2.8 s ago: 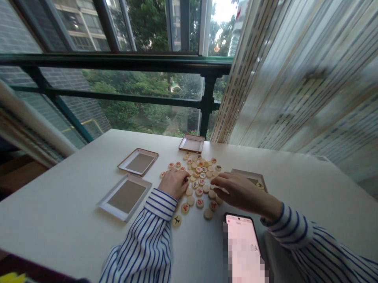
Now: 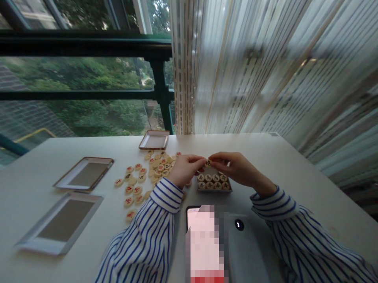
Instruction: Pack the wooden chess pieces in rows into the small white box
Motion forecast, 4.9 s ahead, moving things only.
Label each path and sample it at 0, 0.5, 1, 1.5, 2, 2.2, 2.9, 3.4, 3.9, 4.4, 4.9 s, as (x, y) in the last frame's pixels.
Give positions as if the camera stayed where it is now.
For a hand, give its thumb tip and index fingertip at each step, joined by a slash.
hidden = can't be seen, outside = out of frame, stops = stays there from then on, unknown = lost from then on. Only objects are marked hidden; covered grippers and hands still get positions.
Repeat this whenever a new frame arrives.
round wooden chess piece with black character: (208, 163) (208, 164) (210, 164) (213, 162) (216, 160) (217, 160) (215, 168) stops
left hand: (208, 160)/(208, 163) (209, 162)/(209, 164) (202, 162)/(205, 163) (197, 166)/(197, 166) (197, 170)/(198, 171) stops
right hand: (212, 164)/(208, 163) (209, 169)/(207, 163) (210, 169)/(208, 163) (213, 166)/(211, 160) (217, 164)/(215, 159) (217, 163)/(216, 160) (214, 170)/(214, 168) (213, 171)/(213, 169) (214, 171)/(213, 170) (216, 171)/(213, 170) (217, 171)/(213, 170)

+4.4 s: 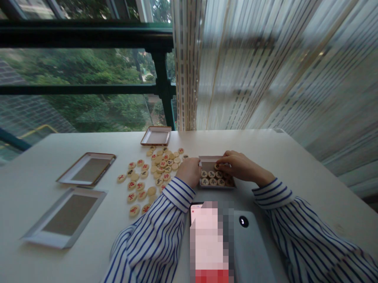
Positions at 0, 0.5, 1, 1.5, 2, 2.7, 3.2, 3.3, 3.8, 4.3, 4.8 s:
left hand: (200, 166)/(201, 168) (200, 166)/(201, 167) (199, 165)/(201, 167) (200, 166)/(201, 167) (200, 166)/(201, 168) (180, 145)/(180, 140) (160, 153)/(162, 146) (160, 157)/(163, 151) (162, 164)/(164, 157) (166, 168)/(168, 163) (161, 169)/(162, 165)
right hand: (219, 167)/(216, 166) (221, 168)/(216, 167) (220, 169)/(216, 167) (221, 169)/(216, 167) (221, 169)/(217, 167) (219, 158)/(216, 158) (214, 162)/(210, 161) (210, 162)/(206, 162) (181, 160)/(180, 161) (176, 157)/(177, 159) (178, 157)/(179, 159)

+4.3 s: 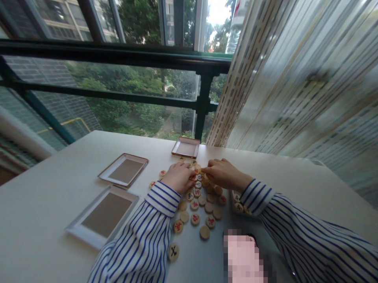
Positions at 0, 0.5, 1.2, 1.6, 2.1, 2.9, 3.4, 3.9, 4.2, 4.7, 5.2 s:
round wooden chess piece with black character: hidden hidden hidden hidden hidden hidden hidden hidden hidden (201, 176) (205, 169)
round wooden chess piece with red character: hidden hidden hidden hidden (196, 171) (205, 161) stops
left hand: (196, 183)/(197, 177) (190, 183)/(191, 178) (190, 176)/(190, 175) (194, 177)/(192, 176) (193, 173)/(192, 167) (195, 171)/(195, 161) (194, 170)/(194, 160) (192, 173)/(193, 166) (192, 172)/(193, 166) (193, 171)/(193, 166) (199, 164)/(199, 162)
right hand: (207, 173)/(206, 175) (208, 173)/(208, 175) (204, 179)/(204, 178) (202, 179)/(204, 178) (197, 173)/(198, 173) (207, 159)/(204, 160) (205, 160)/(204, 161) (200, 178)/(200, 175) (202, 180)/(202, 177) (200, 181)/(202, 175) (205, 173)/(208, 167)

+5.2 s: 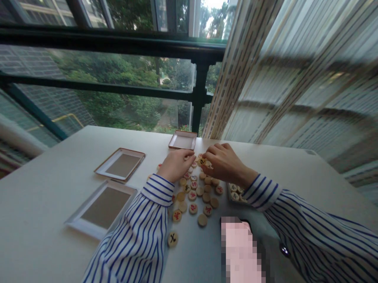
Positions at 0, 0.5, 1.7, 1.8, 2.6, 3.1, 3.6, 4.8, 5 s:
round wooden chess piece with black character: (202, 161) (220, 166) (257, 171) (255, 171) (245, 171) (246, 171) (246, 173) (240, 180) (239, 181)
left hand: (196, 156)/(196, 155) (217, 164)/(216, 162) (252, 169)/(251, 165) (250, 170)/(250, 165) (244, 170)/(242, 167) (242, 169)/(243, 168) (242, 170)/(242, 170) (229, 172)/(228, 170) (229, 172)/(228, 169)
right hand: (202, 165)/(205, 159) (219, 169)/(220, 162) (254, 176)/(251, 167) (252, 176)/(251, 168) (245, 177)/(242, 169) (245, 178)/(241, 169) (245, 179)/(240, 170) (241, 182)/(240, 181) (240, 183)/(240, 182)

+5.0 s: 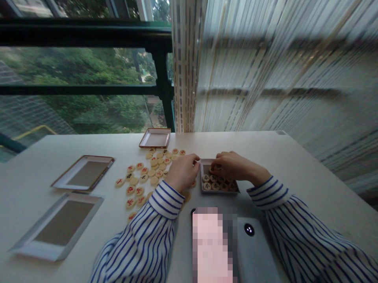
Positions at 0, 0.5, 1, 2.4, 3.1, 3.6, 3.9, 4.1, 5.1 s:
left hand: (199, 163)/(200, 160) (199, 163)/(200, 160) (199, 162)/(200, 160) (199, 162)/(199, 159) (189, 153)/(189, 150) (167, 147)/(168, 141) (160, 147)/(161, 141) (157, 147)/(157, 145) (150, 143)/(153, 142)
right hand: (214, 171)/(215, 170) (214, 171)/(214, 170) (217, 169)/(214, 171) (220, 168)/(216, 169) (223, 156)/(220, 157) (215, 154)/(209, 151) (209, 153)/(202, 150) (207, 154)/(203, 154) (199, 153)/(194, 153)

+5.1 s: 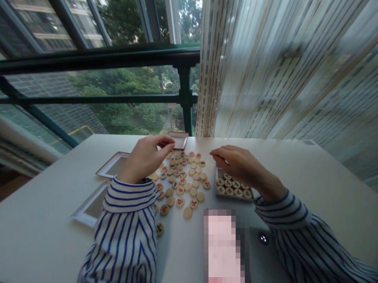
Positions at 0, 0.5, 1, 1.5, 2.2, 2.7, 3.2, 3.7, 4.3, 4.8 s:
round wooden chess piece with black X-like mark: (159, 229) (159, 229) (159, 229) (159, 229) (162, 227) (161, 226) (174, 201) (198, 172) (219, 150) (222, 157)
left hand: (174, 145)/(175, 144) (162, 156)/(164, 156) (156, 178)/(158, 176) (159, 228)/(159, 215) (163, 232)/(161, 219) (164, 230)/(161, 220) (178, 205)/(173, 194) (203, 177)/(202, 168) (225, 154)/(222, 149) (224, 154)/(224, 155)
right hand: (215, 156)/(210, 156) (210, 162)/(206, 162) (207, 168)/(204, 169) (192, 209)/(191, 209) (190, 235)/(189, 231) (196, 230)/(190, 224) (216, 202)/(211, 198) (233, 181)/(224, 173) (239, 172)/(232, 165) (228, 159)/(224, 157)

